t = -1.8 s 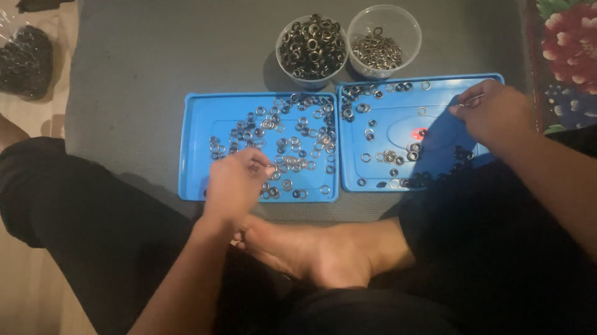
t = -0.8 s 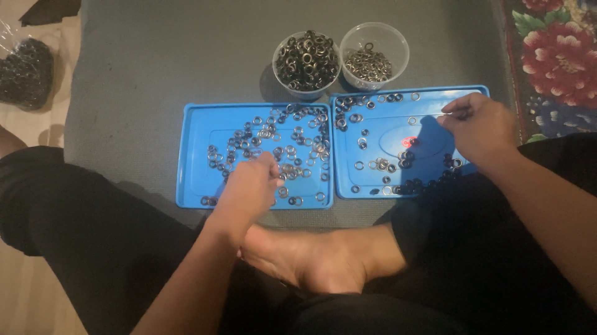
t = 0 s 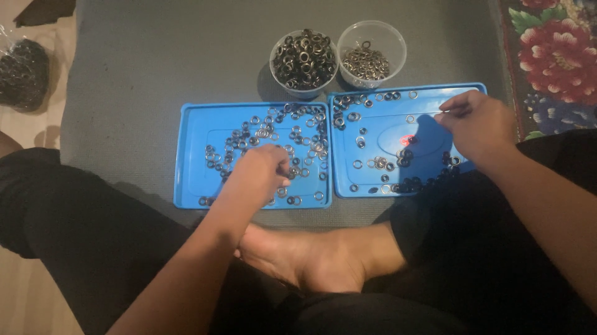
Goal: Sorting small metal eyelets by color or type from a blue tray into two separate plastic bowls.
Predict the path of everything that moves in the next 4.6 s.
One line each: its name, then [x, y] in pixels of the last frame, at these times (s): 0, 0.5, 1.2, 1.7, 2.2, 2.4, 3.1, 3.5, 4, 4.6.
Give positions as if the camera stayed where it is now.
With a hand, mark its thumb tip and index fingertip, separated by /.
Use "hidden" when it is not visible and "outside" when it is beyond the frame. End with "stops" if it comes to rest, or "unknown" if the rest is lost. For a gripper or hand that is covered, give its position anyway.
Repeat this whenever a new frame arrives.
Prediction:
first bunch of silver eyelets: [285, 172] [300, 161] [379, 44] hidden hidden hidden hidden hidden hidden hidden
left hand: [283, 183]/[280, 176] [306, 170]/[304, 162] [385, 47]/[372, 41] [327, 111]/[318, 110] [270, 169]/[270, 159] [275, 175]/[272, 165] [272, 187]/[269, 173] [285, 194]/[268, 182] [269, 171]/[267, 172] [281, 178]/[272, 162]
right hand: [441, 119]/[446, 114] [416, 135]/[417, 128] [416, 145]/[413, 137] [397, 93]/[402, 84] [406, 109]/[421, 96] [418, 131]/[421, 114] [407, 142]/[410, 124] stops

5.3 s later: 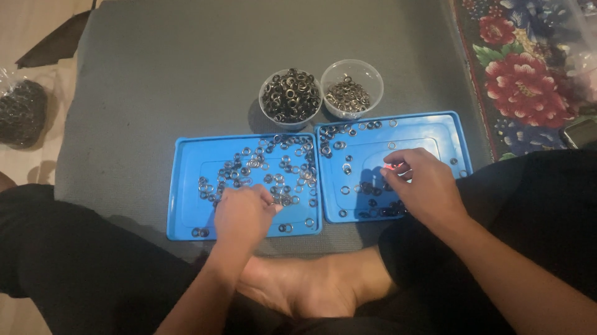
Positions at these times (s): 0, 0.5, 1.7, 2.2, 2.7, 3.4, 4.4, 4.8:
second bunch of silver eyelets: [272, 204] [312, 157] hidden hidden hidden hidden hidden hidden
thin silver eyelet ring: [393, 122] [393, 122] [393, 122] [393, 122] [393, 122] [385, 129] stops
left hand: [275, 210]/[269, 207] [315, 161]/[307, 160] [291, 204]/[277, 194] [273, 210]/[261, 202] [249, 207]/[252, 197] [245, 198]/[243, 189] [255, 196]/[254, 187] [260, 192]/[260, 183]
right hand: [388, 172]/[389, 158] [389, 174]/[389, 161] [394, 151]/[406, 147] [398, 149]/[410, 156] [394, 143]/[406, 142] [394, 132]/[410, 126] [393, 133]/[402, 132] [389, 130]/[409, 127]

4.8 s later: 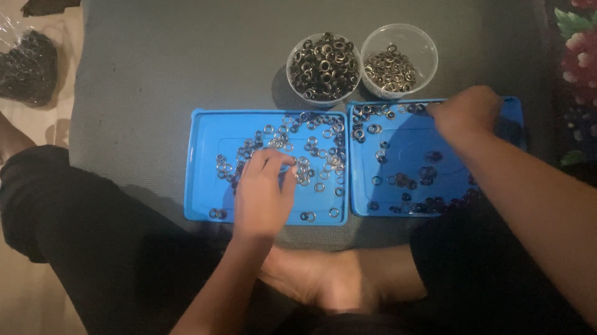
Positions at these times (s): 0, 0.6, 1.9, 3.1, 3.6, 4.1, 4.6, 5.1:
third bunch of silver eyelets: hidden hidden hidden hidden [282, 198] [295, 196] [296, 190] [308, 187]
thin silver eyelet ring: [430, 109] [430, 108] [453, 146] hidden hidden hidden hidden hidden
left hand: [290, 174]/[290, 165] [291, 178]/[290, 167] [303, 193]/[301, 187] [300, 194]/[297, 188] [290, 201]/[288, 189] [300, 203]/[293, 192] [300, 197]/[297, 193] [312, 192]/[307, 183]
right hand: [435, 108]/[458, 106] [433, 108]/[455, 114] [460, 153]/[461, 146] [404, 190]/[402, 175] [399, 190]/[393, 174] [395, 194]/[392, 181] [400, 192]/[395, 181] [392, 198]/[392, 180]

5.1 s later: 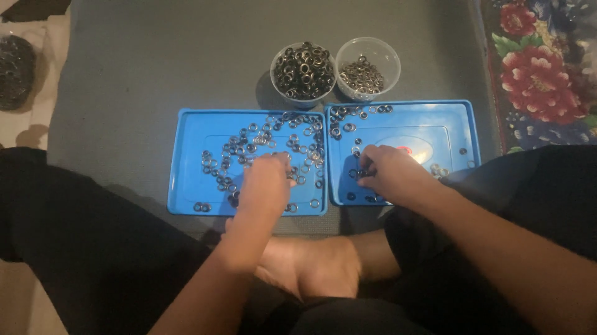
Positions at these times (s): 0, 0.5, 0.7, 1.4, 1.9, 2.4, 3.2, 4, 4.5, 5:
third bunch of silver eyelets: [287, 176] [291, 177] [291, 175] [292, 174] [299, 173] [302, 164] [365, 65] hidden hidden hidden
fourth bunch of silver eyelets: hidden hidden hidden hidden hidden hidden hidden hidden [261, 141] [278, 149]
left hand: [291, 181]/[287, 172] [291, 183]/[289, 181] [289, 182]/[290, 180] [296, 180]/[291, 175] [294, 178]/[284, 174] [304, 165]/[297, 169] [371, 67]/[364, 66] [273, 145]/[255, 134] [260, 142]/[259, 140] [293, 150]/[262, 144]
right hand: [364, 184]/[364, 169] [364, 181]/[366, 169] [363, 181]/[365, 173] [380, 176]/[380, 168] [382, 176]/[381, 166] [385, 173]/[384, 163] [399, 143]/[388, 138] [403, 152]/[402, 141] stops

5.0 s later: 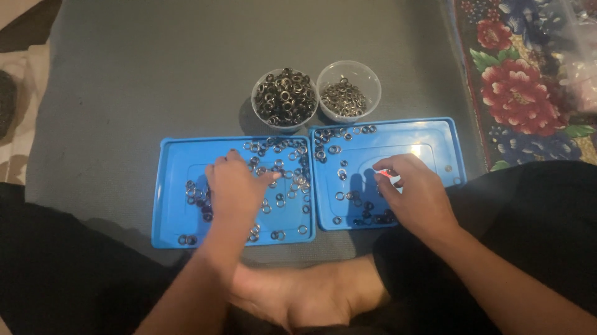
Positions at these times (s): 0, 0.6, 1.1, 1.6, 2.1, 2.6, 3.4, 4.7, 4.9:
fourth bunch of silver eyelets: [258, 173] [265, 178] [269, 180] [275, 179] [277, 182] [273, 180] [273, 180] [273, 200] [274, 199]
left hand: [275, 174]/[242, 169] [278, 190]/[264, 172] [271, 191]/[270, 173] [274, 187]/[271, 179] [281, 189]/[276, 182] [280, 183]/[266, 182] [285, 183]/[263, 174] [278, 208]/[273, 195] [278, 204]/[273, 201]

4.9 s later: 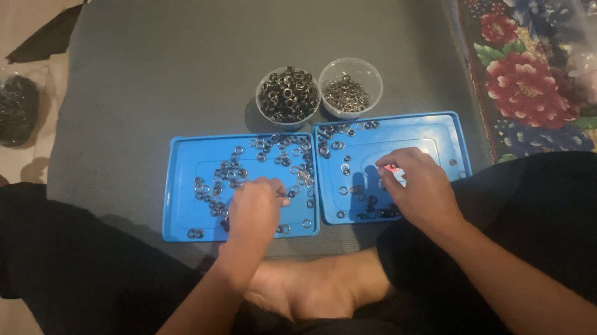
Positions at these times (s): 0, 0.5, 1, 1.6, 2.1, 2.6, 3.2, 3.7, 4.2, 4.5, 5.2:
fourth bunch of silver eyelets: [282, 195] [284, 198] [302, 174] [368, 79] hidden hidden hidden hidden hidden hidden hidden
left hand: [285, 200]/[281, 197] [288, 203]/[280, 202] [311, 179]/[306, 175] [369, 84]/[359, 83] [371, 82]/[359, 91] [298, 218]/[303, 187] [288, 203]/[282, 199] [267, 189]/[261, 172] [268, 197]/[258, 195] [266, 196]/[265, 188] [254, 192]/[254, 177]
right hand: [386, 172]/[381, 161] [385, 172]/[380, 161] [384, 180]/[377, 165] [383, 188]/[382, 183] [387, 187]/[381, 179] [372, 200]/[364, 190] [371, 198]/[367, 189] [372, 199]/[366, 187] [376, 180]/[372, 172] [373, 183]/[368, 176] [374, 190]/[365, 181]

